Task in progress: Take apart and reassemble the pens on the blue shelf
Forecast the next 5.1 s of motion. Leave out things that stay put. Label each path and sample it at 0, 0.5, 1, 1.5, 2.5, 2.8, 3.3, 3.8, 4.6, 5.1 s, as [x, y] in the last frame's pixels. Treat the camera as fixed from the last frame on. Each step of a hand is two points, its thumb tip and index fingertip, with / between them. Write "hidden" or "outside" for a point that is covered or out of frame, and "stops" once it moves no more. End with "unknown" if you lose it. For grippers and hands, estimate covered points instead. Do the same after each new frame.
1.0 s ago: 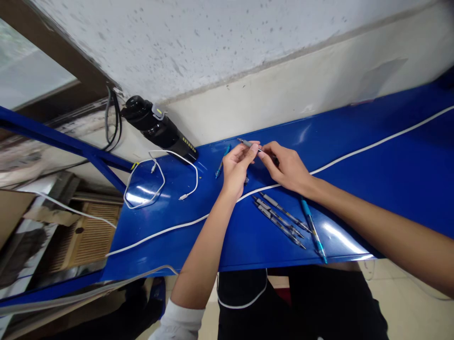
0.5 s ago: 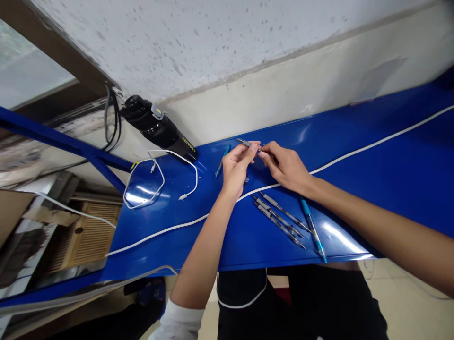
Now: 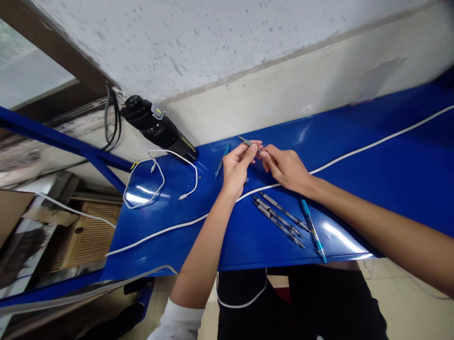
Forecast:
grey and black pen: [255, 147] [249, 154] [247, 154] [250, 155] [256, 155] [257, 155] [240, 152] [245, 155] [245, 153] [221, 145]
grey and black pen: [285, 212] [285, 212] [285, 212] [285, 212] [285, 212] [285, 212] [285, 212] [285, 212] [283, 204] [294, 197]
pair of grey and black pens: [279, 222] [279, 222] [279, 222] [279, 222] [279, 222] [279, 222] [279, 222] [279, 222] [278, 210] [290, 204]
left hand: [257, 144]/[261, 143] [246, 141]/[248, 136] [247, 141]/[255, 136] [250, 142]/[259, 139] [268, 151]/[271, 151] [267, 150]/[271, 149] [246, 151]/[248, 147] [247, 156]/[253, 145] [246, 155]/[250, 146] [223, 140]/[226, 136]
right hand: [262, 155]/[266, 165] [252, 182]/[248, 166] [252, 186]/[243, 174] [253, 187]/[245, 176] [254, 183]/[254, 183] [254, 182]/[253, 183] [251, 194]/[248, 183] [252, 201]/[254, 186] [288, 220]/[290, 213] [302, 212]/[304, 204]

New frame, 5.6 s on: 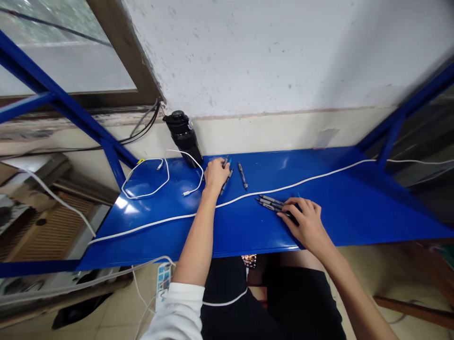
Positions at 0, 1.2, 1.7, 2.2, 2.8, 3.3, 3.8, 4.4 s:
grey and black pen: [277, 201] [282, 202] [286, 202] [271, 157] [264, 165] [262, 167] [259, 167] [260, 164]
left hand: [229, 164]/[229, 165] [247, 172]/[249, 166] [247, 173]/[246, 168] [245, 169]/[249, 163] [260, 157]/[262, 159] [262, 160]/[259, 159] [261, 160]/[256, 162] [263, 162]/[261, 161]
right hand: [282, 213]/[283, 211] [289, 210]/[288, 209] [293, 210]/[292, 207] [270, 163]/[270, 164] [262, 168]/[265, 174] stops

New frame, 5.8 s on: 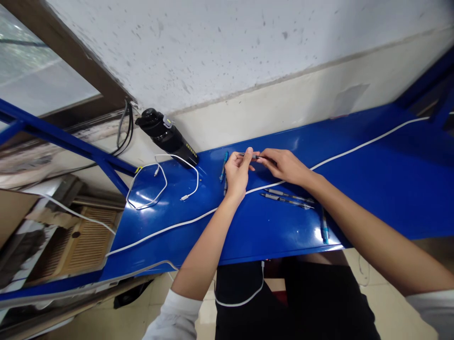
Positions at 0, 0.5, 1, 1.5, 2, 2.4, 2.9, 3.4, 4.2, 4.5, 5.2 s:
grey and black pen: [255, 155] [256, 154] [255, 155] [247, 153] [247, 154] [249, 155] [253, 156] [255, 154] [240, 153] stops
left hand: [252, 147]/[250, 156] [255, 149]/[252, 153] [250, 147]/[249, 152] [233, 144]/[237, 150] [228, 144]/[233, 150] [227, 144]/[232, 150] [245, 145]/[247, 151] [259, 152]/[256, 150] [243, 145]/[253, 147] [239, 146]/[249, 153] [242, 145]/[252, 155]
right hand: [260, 161]/[261, 164] [259, 162]/[264, 161] [261, 160]/[262, 160] [262, 162]/[251, 155] [263, 162]/[250, 151] [262, 162]/[253, 151] [260, 162]/[265, 160] [256, 162]/[261, 156] [268, 274]/[266, 273] [268, 279]/[262, 279] [270, 275]/[268, 277]

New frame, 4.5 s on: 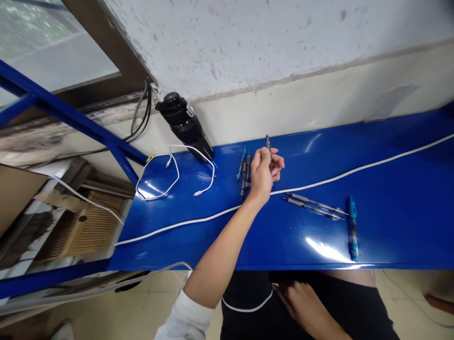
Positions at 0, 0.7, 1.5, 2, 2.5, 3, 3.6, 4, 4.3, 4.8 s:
grey and black pen: [269, 152] [270, 152] [271, 153] [271, 152] [271, 153] [273, 153] [279, 150] [293, 154] [286, 149] [283, 150]
left hand: [267, 144]/[276, 152] [273, 144]/[280, 155] [276, 144]/[279, 151] [275, 143]/[277, 151] [281, 144]/[277, 155] [277, 144]/[282, 151] [279, 146]/[291, 151] [293, 156]/[299, 151] [293, 153]/[294, 148] [286, 149]/[282, 146]
right hand: [279, 286]/[272, 285] [280, 282]/[277, 284] [279, 283]/[277, 279] [280, 280]/[273, 276] [279, 278]/[272, 273] [279, 279]/[273, 275] [281, 279]/[272, 275] [278, 277]/[270, 274] [277, 279]/[271, 278] [302, 177]/[304, 166]

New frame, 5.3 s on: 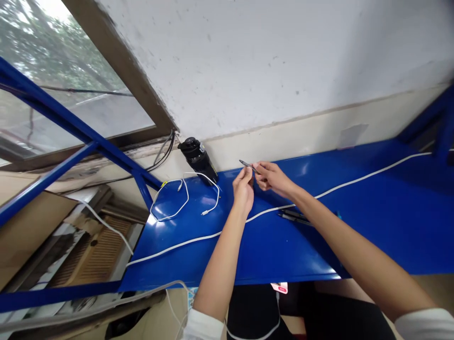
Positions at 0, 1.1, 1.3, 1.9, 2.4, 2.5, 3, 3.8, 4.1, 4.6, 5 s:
grey and black pen: [252, 167] [287, 170] [287, 174] [288, 173] [291, 165] [289, 165] [257, 170] [271, 192] [270, 191] [262, 184] [261, 187]
left hand: [254, 168]/[253, 165] [241, 166]/[248, 171] [241, 167]/[248, 171] [239, 167]/[246, 171] [275, 175]/[270, 172] [269, 173]/[264, 171] [242, 165]/[239, 168] [263, 170]/[262, 173] [269, 178]/[266, 174] [262, 184]/[268, 177] [269, 186]/[277, 178]
right hand: [252, 165]/[256, 172] [298, 150]/[297, 168] [299, 153]/[298, 169] [303, 154]/[300, 169] [312, 141]/[302, 166] [307, 142]/[298, 167] [268, 171]/[266, 169] [287, 290]/[281, 283] [287, 288]/[281, 284] [288, 287]/[280, 281] [286, 285]/[280, 279]

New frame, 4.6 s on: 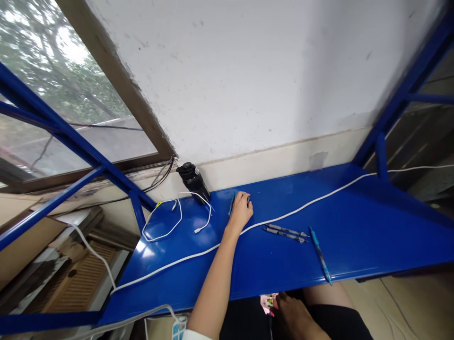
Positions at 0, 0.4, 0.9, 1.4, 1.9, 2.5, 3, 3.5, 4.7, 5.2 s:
pair of grey and black pens: [285, 233] [285, 233] [285, 233] [285, 233] [285, 233] [285, 233] [285, 233] [307, 241] [258, 186] [259, 183]
teal pen with dark grip: [321, 255] [321, 255] [321, 255] [321, 255] [316, 249] [272, 216] [286, 230] [309, 242] [250, 192] [249, 192]
left hand: [249, 202]/[253, 195] [254, 203]/[260, 196] [320, 248]/[301, 251] [318, 253]/[301, 252] [328, 260]/[310, 256] [272, 229]/[273, 237] [283, 234]/[279, 225] [310, 245]/[300, 233] [250, 187]/[257, 188] [249, 188]/[251, 190]

